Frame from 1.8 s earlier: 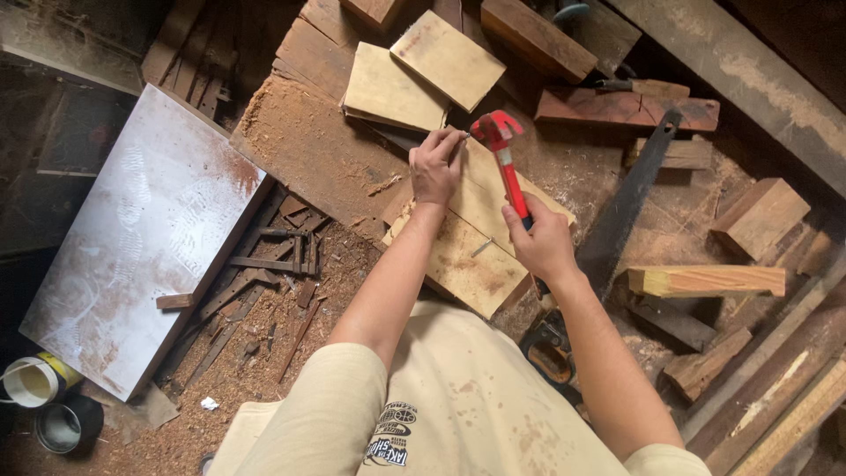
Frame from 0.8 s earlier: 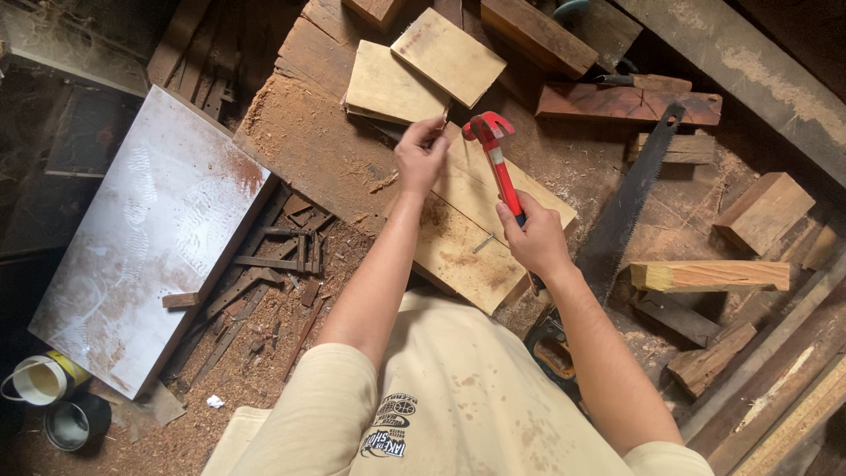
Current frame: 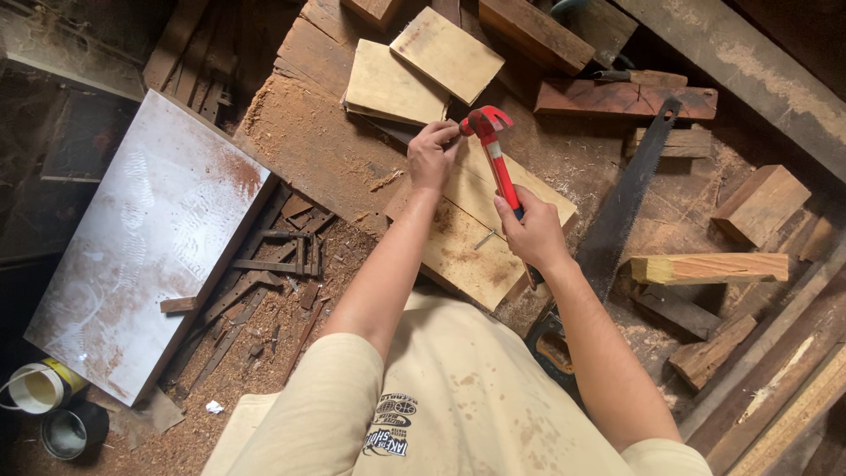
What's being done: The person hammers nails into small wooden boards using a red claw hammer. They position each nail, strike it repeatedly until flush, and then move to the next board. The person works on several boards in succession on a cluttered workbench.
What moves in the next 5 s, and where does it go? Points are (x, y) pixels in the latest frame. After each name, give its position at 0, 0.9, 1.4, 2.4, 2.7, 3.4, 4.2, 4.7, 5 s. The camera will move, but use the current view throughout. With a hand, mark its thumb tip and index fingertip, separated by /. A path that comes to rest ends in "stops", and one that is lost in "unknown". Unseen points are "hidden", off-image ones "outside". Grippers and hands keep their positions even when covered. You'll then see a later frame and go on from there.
red claw hammer: (500, 167) (509, 165) (501, 156) (512, 162) (533, 160) (518, 165) (503, 167) (527, 152) (511, 161)
steel nail: (461, 135) (467, 132) (465, 128) (458, 102) (431, 98) (468, 125) stops
left hand: (463, 136)/(459, 129) (466, 133)/(463, 126) (466, 130)/(463, 124) (458, 113)/(456, 108) (441, 107)/(439, 103) (473, 131)/(469, 126) stops
right hand: (496, 199)/(498, 195) (506, 199)/(510, 190) (501, 192)/(503, 186) (508, 199)/(510, 190) (526, 195)/(528, 191) (511, 201)/(513, 196) (501, 204)/(507, 191) (511, 188)/(514, 182) (505, 197)/(509, 190)

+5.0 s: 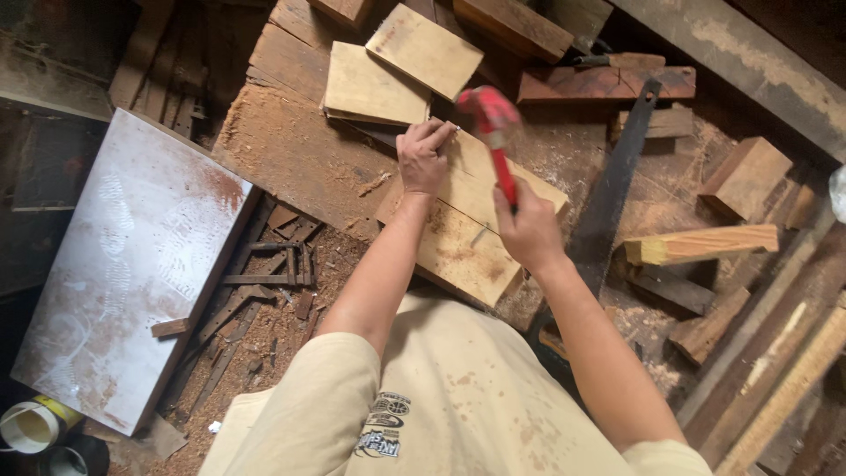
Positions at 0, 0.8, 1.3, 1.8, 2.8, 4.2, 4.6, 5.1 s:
red claw hammer: (500, 159) (501, 167) (496, 152) (486, 161) (520, 153) (488, 169) (493, 166) (529, 165)
left hand: (456, 133)/(453, 126) (450, 133)/(450, 126) (452, 137)/(449, 129) (453, 136)/(452, 127) (505, 213)/(499, 166) (501, 205)/(498, 159) (501, 201)/(500, 160) (487, 199)/(482, 174)
right hand: (496, 195)/(500, 188) (497, 199)/(504, 198) (493, 191)/(499, 180) (488, 199)/(494, 206) (515, 194)/(523, 188) (487, 198)/(498, 187) (495, 194)/(507, 194) (531, 209)/(531, 195)

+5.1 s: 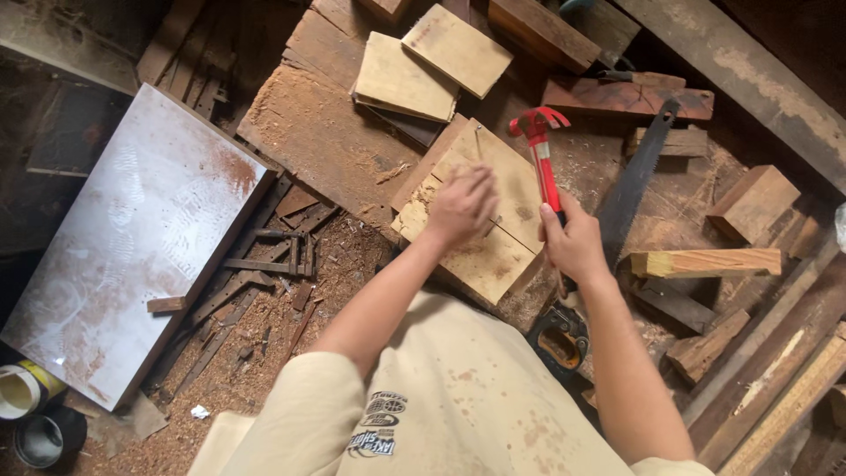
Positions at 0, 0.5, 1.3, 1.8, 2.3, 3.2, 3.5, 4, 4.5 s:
red claw hammer: (545, 167) (577, 153) (538, 150) (543, 157) (546, 158) (511, 158) (605, 174) (599, 158) (579, 158)
left hand: (497, 199)/(494, 173) (479, 214)/(476, 176) stops
right hand: (542, 209)/(543, 196) (551, 195)/(556, 184) (531, 188)/(539, 182) (534, 193)/(547, 186) (528, 192)/(529, 197) (506, 192)/(514, 194) (553, 200)/(548, 195) (556, 187)/(556, 179) (540, 192)/(550, 188)

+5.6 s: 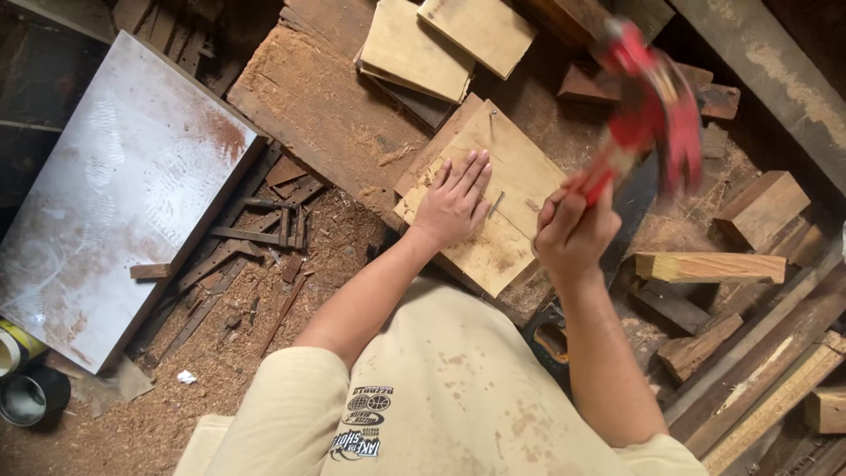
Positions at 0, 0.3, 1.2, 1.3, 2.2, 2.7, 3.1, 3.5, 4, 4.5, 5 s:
red claw hammer: (611, 159) (530, 152) (607, 174) (527, 159) (601, 194) (599, 206) (566, 143) (576, 165) (566, 178) (547, 195) (511, 212)
steel nail: (496, 204) (496, 204) (496, 204) (496, 204) (496, 204) (496, 204) (496, 204) (496, 204) (496, 204) (508, 192) (486, 149)
left hand: (489, 205)/(489, 164) (488, 205)/(488, 165) (488, 204)/(488, 164) (488, 203)/(487, 164) (486, 205)/(486, 166) (486, 204)/(486, 164) (485, 202)/(485, 163) (482, 184)/(459, 118) (479, 178)/(487, 160) (479, 178)/(482, 175) (478, 165)/(492, 149)
right hand: (574, 190)/(565, 177) (521, 180)/(529, 184) (562, 181)/(561, 171) (520, 185)/(532, 190) (536, 184)/(542, 181) (571, 192)/(563, 194) (546, 179)/(551, 185) (557, 194)/(558, 205) (550, 206)/(544, 220) (529, 220)/(519, 235) (480, 227)/(476, 232)

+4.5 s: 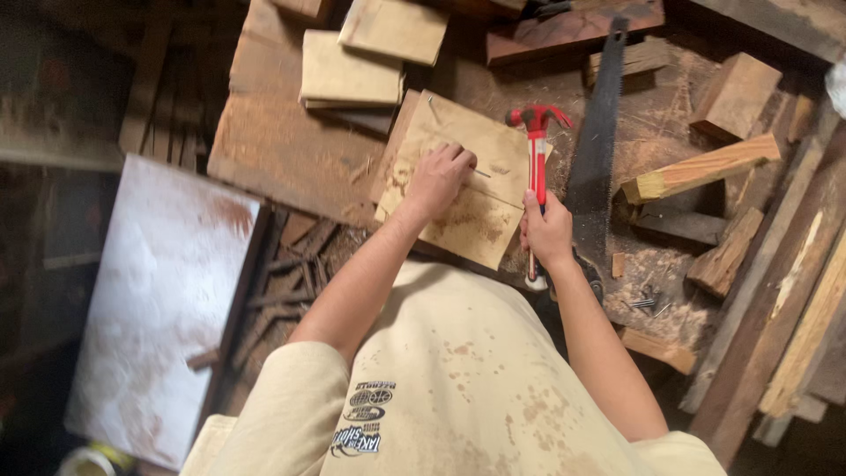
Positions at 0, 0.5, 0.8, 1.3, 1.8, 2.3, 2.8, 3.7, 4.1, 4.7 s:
red claw hammer: (537, 160) (508, 188) (500, 191) (504, 193) (504, 189) (496, 180) (489, 187) (486, 190) (482, 194) (506, 182)
steel nail: (480, 172) (451, 144) (453, 126) (464, 128) (474, 136) (473, 141) (471, 141) stops
left hand: (468, 168)/(470, 165) (463, 157)/(470, 138) (471, 135)/(471, 127) (468, 136)/(474, 114) (467, 149)/(473, 132) (464, 148)/(467, 138) stops
right hand: (529, 189)/(525, 207) (483, 213)/(482, 219) (473, 218)/(471, 228) (479, 219)/(476, 231) (480, 215)/(477, 227) (482, 209)/(485, 218) (475, 216)/(485, 221) (470, 218)/(482, 221) (470, 220)/(478, 231) (489, 213)/(496, 221)

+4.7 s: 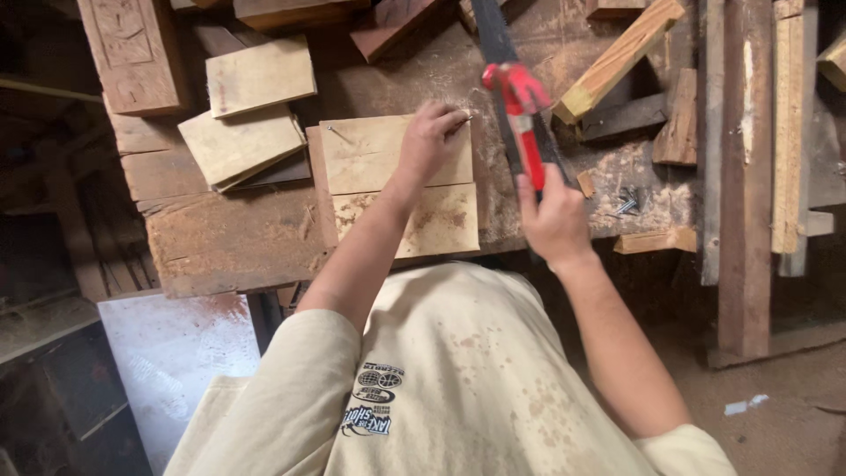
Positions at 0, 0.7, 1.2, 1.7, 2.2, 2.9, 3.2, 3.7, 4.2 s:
red claw hammer: (527, 141) (528, 133) (538, 128) (534, 130) (534, 129) (540, 133) (540, 147) (524, 158) (566, 135)
steel nail: (467, 118) (496, 121) (496, 121) (496, 121) (496, 121) (496, 121) hidden hidden hidden
left hand: (467, 128)/(468, 117) (490, 210)/(459, 141) (478, 266)/(499, 192) (479, 261)/(502, 197) (475, 260)/(498, 197) (483, 136)/(467, 91) (492, 150)/(469, 90) (493, 161)/(462, 92) (472, 78)/(463, 63)
right hand: (524, 180)/(532, 183) (525, 170)/(531, 173) (536, 166)/(542, 167) (533, 169)/(541, 173) (537, 168)/(544, 171) (540, 176)/(543, 181) (532, 179)/(536, 177) (517, 186)/(527, 180) (550, 174)/(546, 179)

